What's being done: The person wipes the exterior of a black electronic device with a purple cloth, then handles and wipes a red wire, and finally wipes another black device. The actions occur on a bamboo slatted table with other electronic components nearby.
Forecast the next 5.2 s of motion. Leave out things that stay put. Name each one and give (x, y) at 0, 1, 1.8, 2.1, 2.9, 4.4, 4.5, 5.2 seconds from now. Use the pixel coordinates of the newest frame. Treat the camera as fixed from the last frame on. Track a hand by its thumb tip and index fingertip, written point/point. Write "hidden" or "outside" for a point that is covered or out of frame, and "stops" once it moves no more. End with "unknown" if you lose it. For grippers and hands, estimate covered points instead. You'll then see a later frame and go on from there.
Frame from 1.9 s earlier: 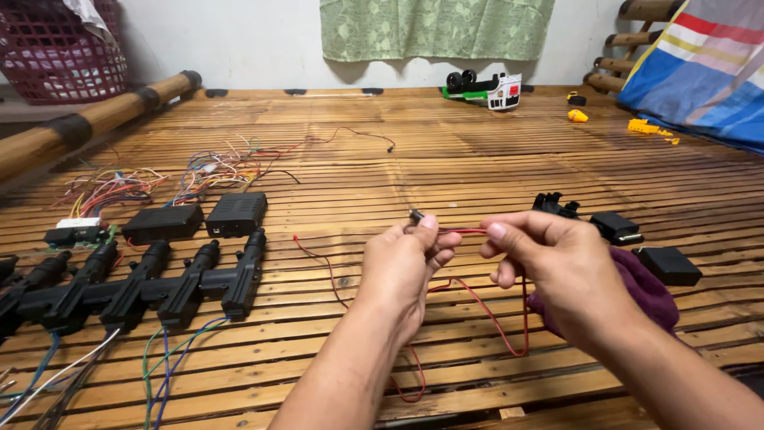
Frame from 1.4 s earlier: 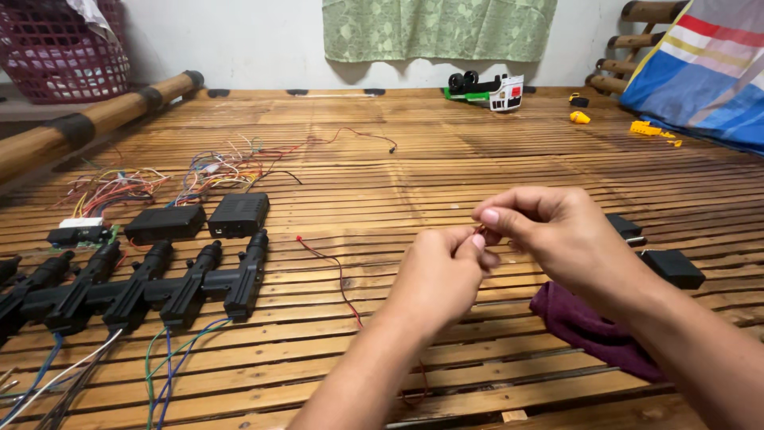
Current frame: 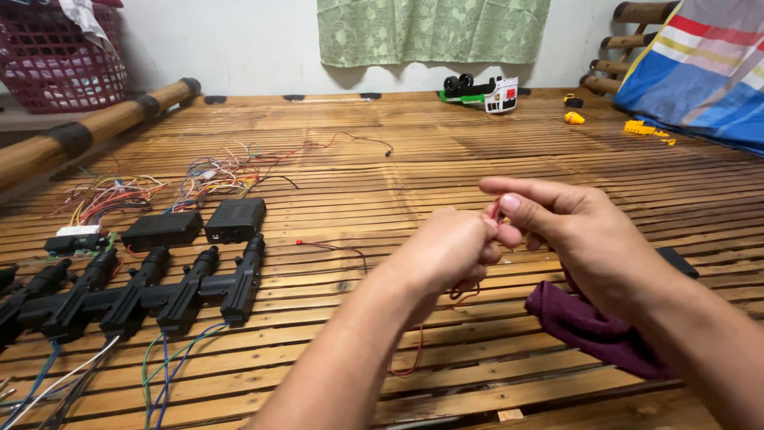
red and black wire: (493, 215) (478, 243) (467, 226) (465, 216) (454, 213) (462, 221) (461, 226) (456, 214)
left hand: (498, 231)/(517, 245) (462, 252)/(452, 258) (430, 206)/(441, 210) (443, 215)/(457, 225) (447, 190)/(462, 197) (446, 187)/(468, 188) (450, 193)/(459, 198) (455, 218)/(457, 220)
right hand: (510, 203)/(487, 194) (493, 241)/(507, 252) (486, 237)/(487, 233) (482, 235)/(476, 247) (480, 229)/(473, 212) (474, 248)/(468, 251) (477, 239)/(468, 259) (496, 225)/(495, 211)

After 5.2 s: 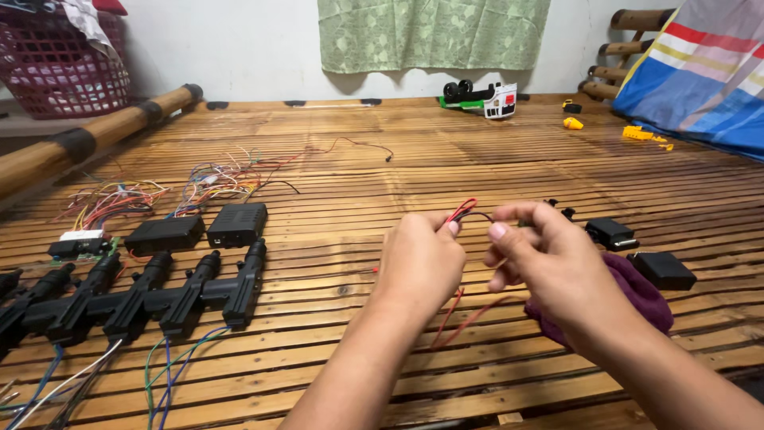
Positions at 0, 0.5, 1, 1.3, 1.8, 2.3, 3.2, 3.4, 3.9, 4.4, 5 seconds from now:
red and black wire: (455, 220) (475, 245) (483, 248) (454, 243) (411, 229) (461, 236) (468, 245) (463, 235) (464, 255) (470, 241) (485, 266)
left hand: (453, 223)/(456, 225) (479, 239)/(498, 243) (487, 251)/(507, 274) (457, 214)/(468, 222) (420, 216)/(431, 219) (463, 245)/(471, 260) (450, 244)/(449, 259) (451, 238)/(453, 261) (431, 266)/(432, 260) (429, 240)/(442, 234) (464, 290)/(482, 285)
right hand: (494, 230)/(492, 216) (488, 231)/(481, 238) (495, 229)/(481, 219) (493, 213)/(462, 209) (471, 247)/(472, 259) (465, 251)/(447, 219) (479, 232)/(480, 257) (484, 250)/(467, 215) (484, 264)/(492, 272) (488, 248)/(496, 264) (482, 250)/(511, 285)

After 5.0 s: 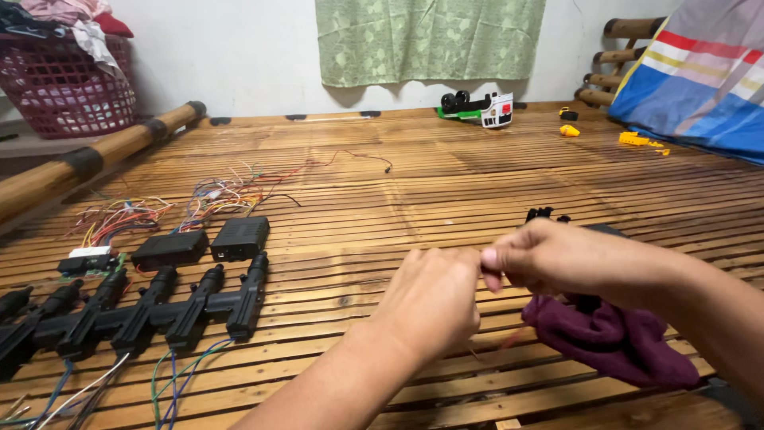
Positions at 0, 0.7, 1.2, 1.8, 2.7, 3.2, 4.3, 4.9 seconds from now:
red and black wire: (483, 272) (441, 224) (451, 239) (458, 243) (443, 276) (450, 279) (394, 205) (424, 224)
left hand: (463, 296)/(481, 291) (439, 230)/(460, 241) (455, 214)/(477, 235) (461, 246)/(480, 272) (419, 289)/(433, 301) (398, 293)/(413, 288) (400, 217)/(418, 222) (408, 233)/(420, 257)
right hand: (480, 257)/(509, 291) (487, 243)/(461, 237) (456, 208)/(452, 212) (460, 221)/(449, 225) (482, 279)/(466, 267) (475, 271)/(503, 308) (421, 296)/(399, 291) (447, 241)/(449, 239)

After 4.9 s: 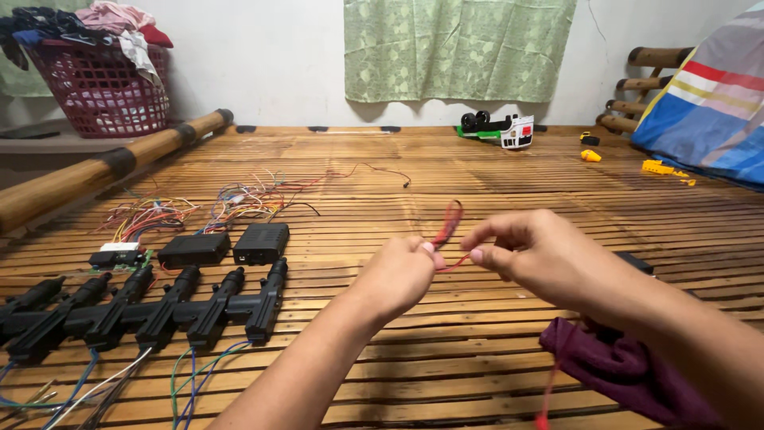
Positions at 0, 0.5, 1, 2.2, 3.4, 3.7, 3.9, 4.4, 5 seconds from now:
red and black wire: (443, 236) (453, 266) (464, 274) (473, 265) (467, 249) (462, 252) (461, 250) (480, 262) (480, 264)
left hand: (427, 245)/(437, 268) (459, 281)/(447, 292) (454, 291)/(446, 308) (449, 275)/(448, 265) (458, 260)/(475, 272) (453, 261)/(468, 279) (450, 257)/(461, 277) (470, 267)/(476, 289) (474, 271)/(484, 295)
right hand: (466, 254)/(467, 252) (469, 265)/(463, 246) (482, 285)/(470, 261) (487, 257)/(505, 286) (527, 239)/(504, 242) (537, 226)/(507, 238) (514, 245)/(497, 266) (513, 243)/(512, 252) (503, 244)/(499, 245)

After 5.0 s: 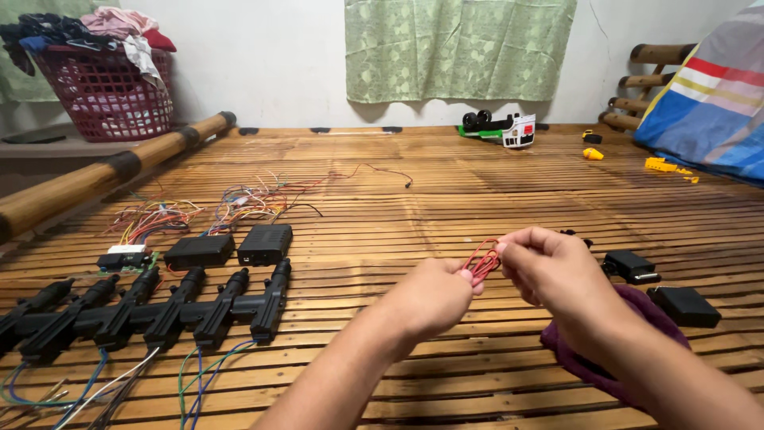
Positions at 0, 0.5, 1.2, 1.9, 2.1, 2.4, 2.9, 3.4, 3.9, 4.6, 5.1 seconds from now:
red and black wire: (480, 266) (458, 289) (463, 285) (474, 282) (473, 287) (468, 306) (476, 274) (473, 265) (464, 270) (431, 282) (436, 282)
small black twist tie: hidden hidden hidden hidden hidden hidden hidden hidden hidden (519, 276) (484, 273)
left hand: (474, 273)/(485, 297) (449, 291)/(459, 302) (441, 291)/(453, 306) (458, 286)/(448, 288) (463, 290)/(467, 296) (468, 308)/(487, 329) (444, 286)/(443, 297) (436, 264)/(443, 257) (446, 281)/(449, 287) (428, 292)/(428, 306) (431, 294)/(431, 309)
right hand: (503, 246)/(499, 247) (483, 300)/(448, 264) (501, 278)/(478, 258) (493, 307)/(472, 249) (499, 299)/(476, 258) (496, 314)/(467, 286) (494, 278)/(509, 289) (493, 268)/(506, 288) (507, 241)/(483, 285) (522, 279)/(530, 277) (520, 272)/(521, 274)

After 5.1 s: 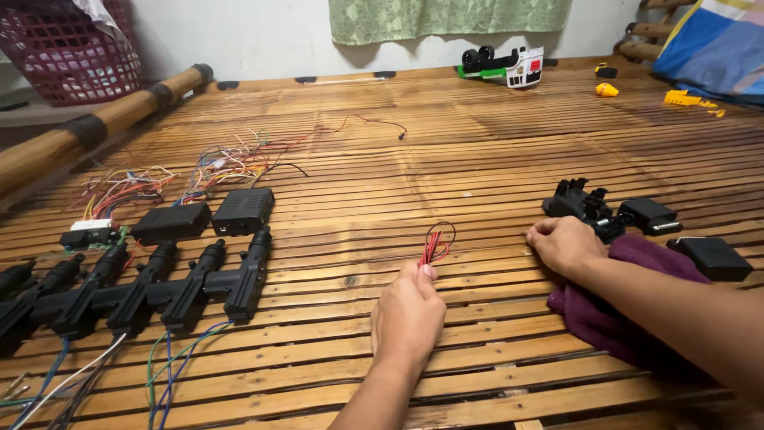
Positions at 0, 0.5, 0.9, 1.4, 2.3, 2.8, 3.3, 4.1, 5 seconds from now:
red and black wire: (431, 252) (445, 269) (460, 260) (456, 264) (449, 274) (440, 274) (435, 266) (438, 258) (438, 218)
small black twist tie: (488, 237) (430, 238) (439, 263) (441, 273) (444, 276) (439, 272) hidden hidden hidden
left hand: (426, 267)/(427, 282) (443, 274)/(443, 278) (442, 283)/(438, 282) (441, 289)/(436, 288) (446, 287)/(436, 289) (438, 278)/(429, 279) (425, 271)/(425, 275) (426, 272)/(428, 276) (437, 216)/(441, 200)
right hand: (528, 233)/(530, 234) (442, 244)/(437, 240) (447, 267)/(445, 278) (449, 276)/(445, 286) (454, 273)/(465, 283) (447, 272)/(462, 281) (432, 272)/(431, 284) (437, 271)/(442, 280) (441, 221)/(455, 225)

